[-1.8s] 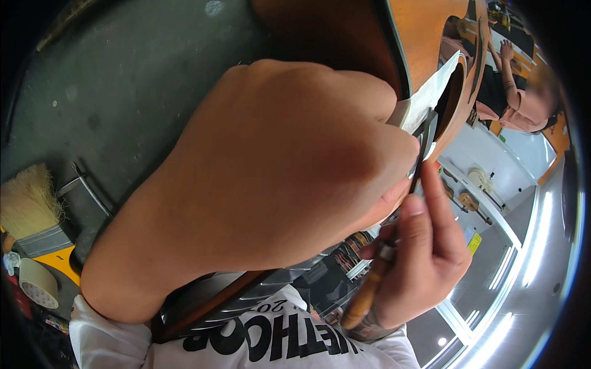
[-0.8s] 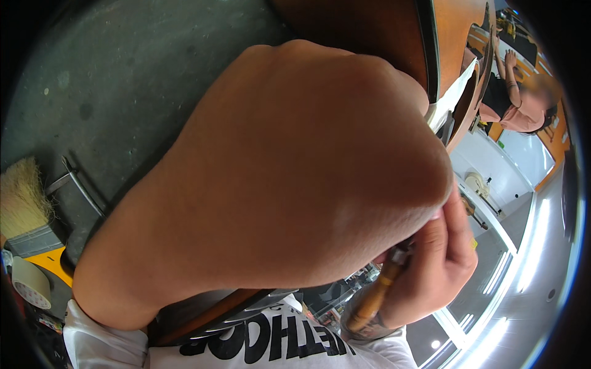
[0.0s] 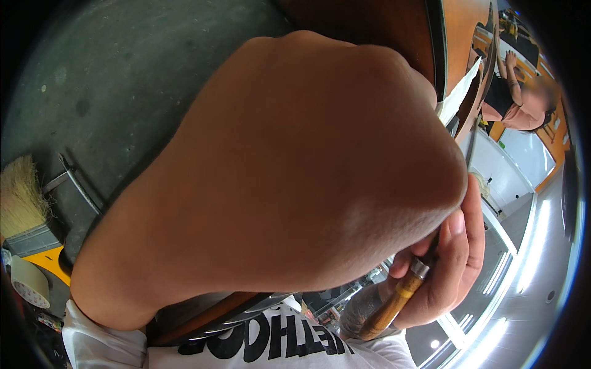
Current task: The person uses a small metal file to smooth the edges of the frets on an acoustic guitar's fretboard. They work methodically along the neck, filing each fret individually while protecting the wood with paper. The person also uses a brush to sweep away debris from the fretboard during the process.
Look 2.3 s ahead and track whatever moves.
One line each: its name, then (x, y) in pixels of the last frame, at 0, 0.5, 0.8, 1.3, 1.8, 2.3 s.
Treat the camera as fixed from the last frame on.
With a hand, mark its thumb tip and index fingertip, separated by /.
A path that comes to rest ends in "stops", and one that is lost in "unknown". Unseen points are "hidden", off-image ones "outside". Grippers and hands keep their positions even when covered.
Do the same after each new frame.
small metal file with wooden handle: (427, 254) (403, 257) (413, 228) (405, 217) (399, 220) (439, 216)
left hand: (403, 174)/(444, 144) (394, 176)/(438, 147) (372, 175)/(418, 141) (358, 170)/(423, 133) (372, 165)/(444, 99) (374, 169)/(442, 110)
right hand: (458, 209)/(451, 172) (420, 229)/(433, 184) (410, 234)/(422, 184) (402, 225)/(404, 170) (401, 226)/(398, 171) (439, 224)/(440, 175)

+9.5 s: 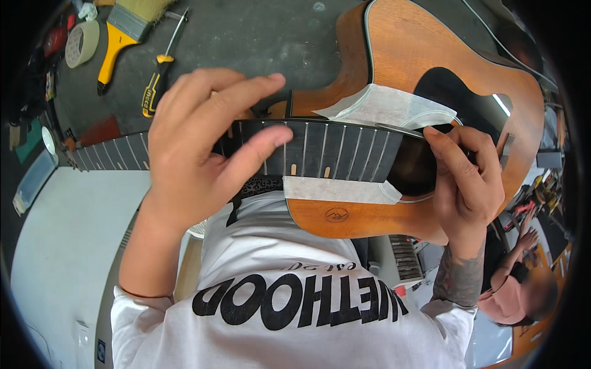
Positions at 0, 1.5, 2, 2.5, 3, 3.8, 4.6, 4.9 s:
small metal file with wooden handle: (429, 137) (426, 134) (421, 133) (421, 135) (410, 139) (411, 131) stops
left hand: (270, 132)/(272, 83) (353, 132)/(357, 119) (357, 132)/(364, 120) (366, 132)/(370, 123) (348, 129)/(356, 120) (360, 134)/(366, 121) (355, 130)/(358, 119) (355, 130)/(358, 119)
right hand: (441, 166)/(429, 133) (448, 152)/(438, 128) (445, 150)/(436, 126) (452, 154)/(437, 128) (444, 162)/(428, 132) (437, 151)/(425, 126) stops

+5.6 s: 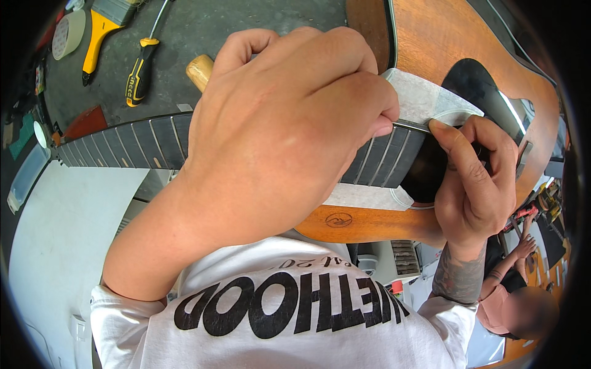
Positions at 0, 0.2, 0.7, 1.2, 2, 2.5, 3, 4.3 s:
small metal file with wooden handle: (427, 130) (424, 125) (421, 127) (475, 147) (502, 184) (498, 182) (494, 156) (495, 151)
left hand: (365, 124)/(367, 109) (363, 121)/(365, 105) (361, 120)/(363, 109) (378, 164)/(382, 110) (364, 199)/(342, 163) (358, 189)/(379, 136) (359, 167)/(414, 111) (117, 55)/(104, 35)
right hand: (454, 156)/(442, 124) (453, 152)/(438, 119) (451, 154)/(437, 122) (483, 174)/(486, 145) (496, 197)/(505, 182) (492, 189)/(499, 175) (490, 161)/(497, 147) (491, 150)/(497, 136)

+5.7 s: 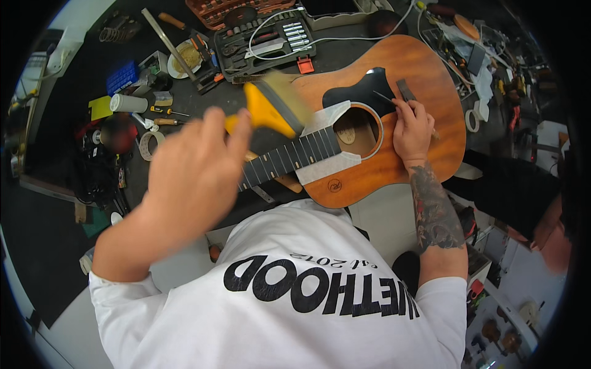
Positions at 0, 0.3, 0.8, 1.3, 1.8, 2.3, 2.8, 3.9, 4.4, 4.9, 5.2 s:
small metal file with wooden handle: (399, 106) (398, 103) (371, 134) (334, 148) (337, 144) (330, 153) (379, 165) (416, 169) (396, 165) (376, 177) (384, 185)
wide paintbrush with yellow handle: (272, 108) (275, 88) (204, 109) (206, 124) (210, 125) (215, 126) (289, 146) (194, 117) (180, 136) (189, 143) (189, 143)
left hand: (231, 153)/(247, 116) (241, 141)/(258, 107) (175, 148)/(176, 126) (183, 161)/(180, 145) (186, 162)/(183, 145) (187, 163)/(185, 145) (240, 179)/(251, 156) (176, 162)/(171, 146) (165, 173)/(158, 161) (326, 166)/(318, 129) (331, 160)/(323, 126)
right hand: (401, 107)/(396, 97) (399, 108)/(394, 97) (369, 140)/(368, 127) (334, 156)/(334, 145) (335, 155)/(335, 144) (329, 154)/(328, 145) (381, 166)/(382, 158) (416, 166)/(416, 157) (396, 166)/(390, 155) (373, 177)/(372, 162) (379, 188)/(380, 174)

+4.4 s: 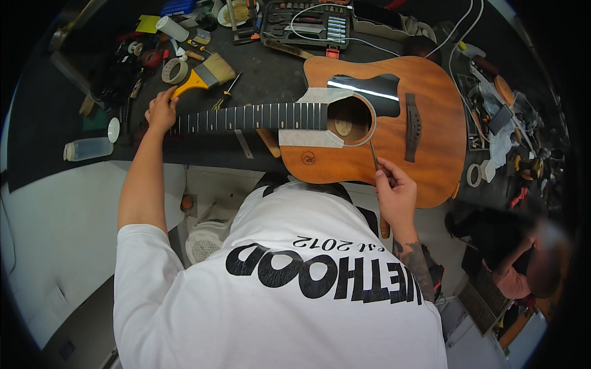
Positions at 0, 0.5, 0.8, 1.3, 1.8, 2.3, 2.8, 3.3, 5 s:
small metal file with wooden handle: (378, 172) (353, 172) (359, 183) (362, 164) (383, 187) (357, 219) (358, 158) (359, 168) (366, 167)
left hand: (176, 100)/(174, 87) (311, 142)/(318, 107) (318, 140)/(323, 107) (301, 132)/(306, 102) (303, 126)/(307, 99) (323, 131)/(322, 100) (319, 140)/(319, 108) (322, 151)/(321, 122) (324, 160)/(324, 133)
right hand: (377, 172)/(376, 160) (350, 170)/(356, 157) (352, 184)/(359, 172) (364, 149)/(363, 140) (387, 179)/(383, 169) (355, 212)/(360, 197) (358, 169)/(358, 149) (365, 179)/(361, 167) (370, 176)/(366, 164)

